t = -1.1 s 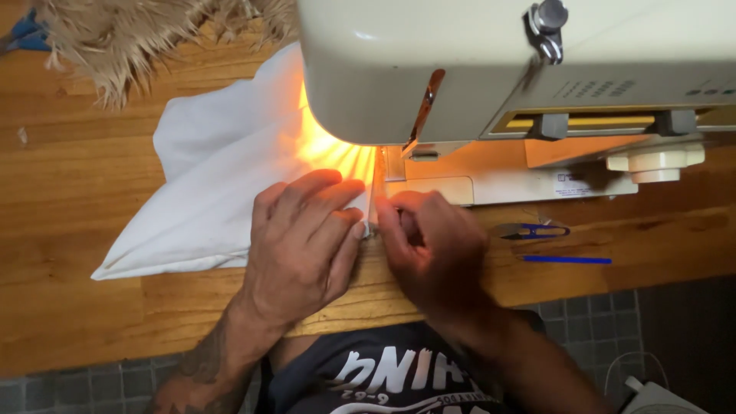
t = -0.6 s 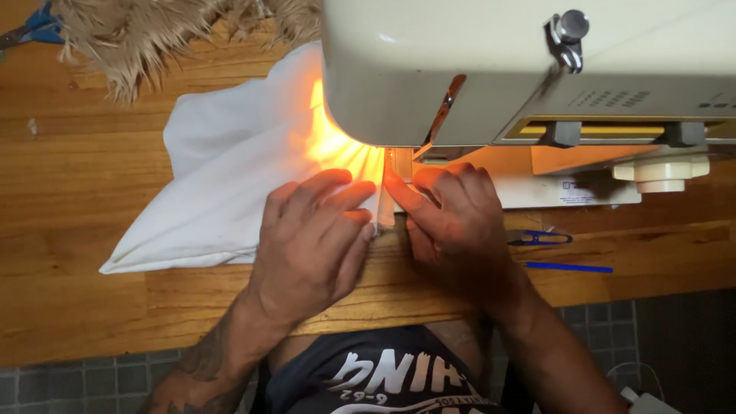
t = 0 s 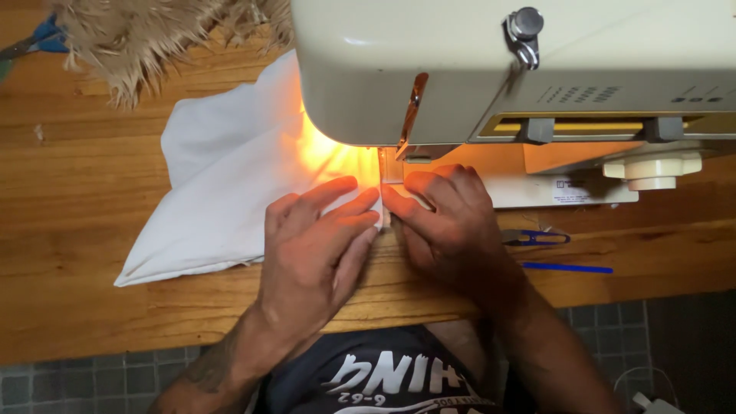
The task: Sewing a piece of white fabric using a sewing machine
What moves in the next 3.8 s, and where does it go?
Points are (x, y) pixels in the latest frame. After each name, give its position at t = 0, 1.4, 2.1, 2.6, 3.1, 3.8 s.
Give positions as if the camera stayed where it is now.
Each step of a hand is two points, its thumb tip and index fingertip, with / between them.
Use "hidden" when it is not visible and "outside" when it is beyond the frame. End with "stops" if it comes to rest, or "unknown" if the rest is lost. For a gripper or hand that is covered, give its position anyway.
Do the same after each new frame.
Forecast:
white fabric piece: (255, 178) (254, 171) (247, 160) (244, 150) (245, 140) (236, 144)
left hand: (371, 226)/(374, 225) (319, 177)/(337, 141) (325, 160)/(349, 107) (325, 145)/(351, 94) (324, 126)/(350, 108) (335, 180)/(329, 182)
right hand: (414, 205)/(386, 192) (384, 215)/(381, 213) (387, 215)/(379, 205) (386, 199)/(377, 191) (388, 182)/(377, 172) (373, 199)/(376, 186)

